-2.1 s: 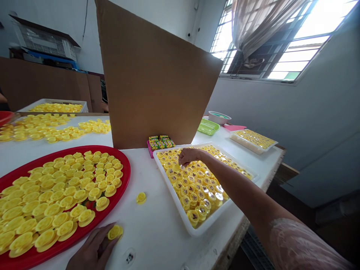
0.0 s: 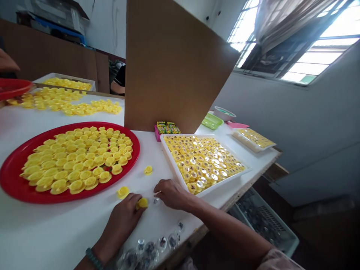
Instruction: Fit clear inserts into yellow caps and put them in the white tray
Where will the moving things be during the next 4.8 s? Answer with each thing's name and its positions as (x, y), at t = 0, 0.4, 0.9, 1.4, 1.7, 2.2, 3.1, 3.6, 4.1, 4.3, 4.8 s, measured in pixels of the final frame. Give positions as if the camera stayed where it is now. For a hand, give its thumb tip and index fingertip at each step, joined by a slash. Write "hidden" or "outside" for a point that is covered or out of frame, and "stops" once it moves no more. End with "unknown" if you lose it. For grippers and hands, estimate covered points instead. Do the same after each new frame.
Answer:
clear printed insert: (157, 201) (157, 201) (157, 201) (151, 197) (148, 195) (137, 186) (143, 188) (140, 192) (143, 193) stops
left hand: (142, 204)/(144, 200) (141, 200)/(140, 195) (139, 200)/(139, 195) (141, 203)/(143, 196) (140, 201)/(143, 191) (141, 191)/(141, 192) (139, 203)/(139, 193) (139, 199)/(145, 198) (141, 196)/(147, 196) (143, 198)/(147, 196) (148, 194)/(145, 199)
right hand: (160, 191)/(157, 191) (187, 148)/(186, 149) (183, 151)/(180, 153) (156, 206)/(153, 205) (156, 195)/(151, 193) (146, 187)/(145, 185) (149, 195)/(145, 187) (150, 196)/(142, 193) (150, 201)/(150, 200) stops

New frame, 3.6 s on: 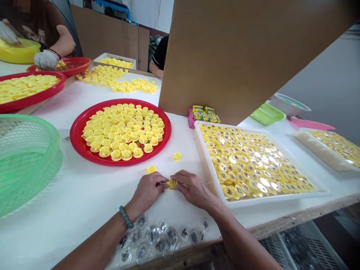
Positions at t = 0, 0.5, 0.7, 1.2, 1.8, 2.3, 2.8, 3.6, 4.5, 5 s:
yellow cap: (172, 184) (173, 186) (172, 186) (173, 186) (172, 188) (197, 180) (223, 142) (219, 144) hidden hidden
clear printed insert: (172, 183) (173, 185) (173, 185) (173, 185) (173, 188) (198, 180) (224, 142) (219, 144) hidden hidden
left hand: (166, 184)/(171, 184) (168, 181)/(174, 183) (170, 184)/(174, 184) (176, 182)/(171, 185) (177, 183)/(170, 187) (176, 181)/(170, 180) (176, 184)/(171, 184) stops
right hand: (177, 185)/(169, 179) (175, 189)/(176, 188) (177, 188)/(178, 188) (176, 188)/(176, 188) (179, 191)/(177, 191) (200, 182)/(199, 178) (222, 142)/(221, 144) (219, 146)/(220, 144) (220, 144)/(218, 142) (218, 145)/(216, 143)

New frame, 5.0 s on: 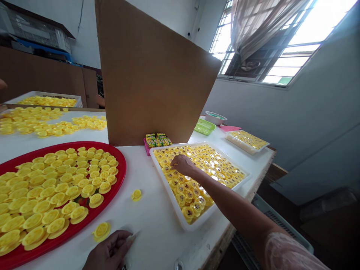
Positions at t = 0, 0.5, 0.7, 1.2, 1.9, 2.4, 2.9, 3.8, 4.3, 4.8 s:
clear printed insert: hidden hidden hidden hidden (120, 247) (125, 244) (123, 240) (128, 229) (127, 228) (123, 230)
right hand: (172, 168)/(170, 166) outside/(133, 263) outside (123, 259)/(127, 264) (127, 242)/(116, 240) (134, 240)/(128, 243) (128, 244)/(126, 248) (132, 226)/(132, 230) (133, 226)/(133, 227) (129, 230)/(127, 233)

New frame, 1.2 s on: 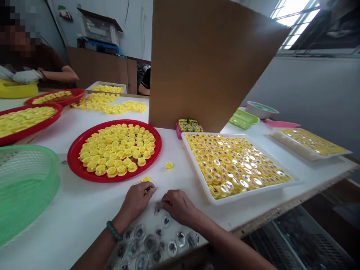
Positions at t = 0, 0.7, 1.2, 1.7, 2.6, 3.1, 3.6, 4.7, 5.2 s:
yellow cap: (146, 181) (146, 181) (146, 181) (146, 181) (146, 181) (146, 181) (146, 181) (146, 180) (156, 187)
clear printed insert: hidden (159, 194) (162, 194) (161, 191) (167, 183) (167, 182) (164, 183) (168, 189) (171, 188)
left hand: (155, 186)/(156, 191) (156, 200)/(158, 196) (159, 196)/(161, 195) (161, 190)/(162, 191) (166, 184)/(164, 184) (166, 184)/(164, 186) (163, 182)/(162, 184) (151, 182)/(144, 177) (155, 188)/(155, 183)
right hand: (162, 202)/(164, 206) (165, 193)/(157, 188) (168, 194)/(164, 195) (165, 195)/(163, 197) (171, 181)/(169, 185) (171, 182)/(170, 183) (168, 184)/(166, 186) (164, 195)/(164, 184) (166, 194)/(167, 186)

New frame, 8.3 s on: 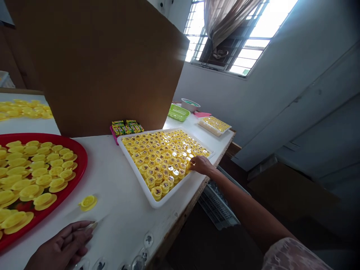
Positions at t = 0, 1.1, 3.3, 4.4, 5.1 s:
yellow cap: (88, 202) (73, 224) (68, 228) (67, 229) (79, 228)
clear printed insert: hidden (73, 231) (80, 230) (80, 214) (89, 218)
right hand: (190, 167)/(191, 164) (72, 240)/(61, 234) (86, 233)/(77, 235) (82, 220)/(72, 212) (88, 225)/(82, 216)

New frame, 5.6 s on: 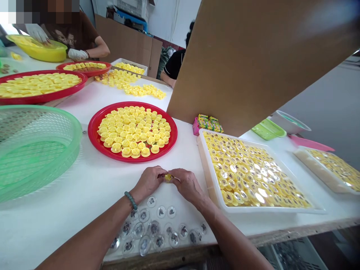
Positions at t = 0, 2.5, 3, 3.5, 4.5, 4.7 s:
yellow cap: (168, 177) (256, 152) (246, 143) hidden hidden hidden
clear printed insert: (169, 176) (256, 152) (247, 143) hidden hidden hidden
bunch of yellow caps: hidden hidden hidden (148, 150) (138, 150) (136, 148)
right hand: (172, 178)/(167, 179) (255, 150)/(257, 149) (249, 142)/(251, 142) (223, 126)/(220, 125) (145, 155)/(145, 143) (142, 155)/(140, 145)

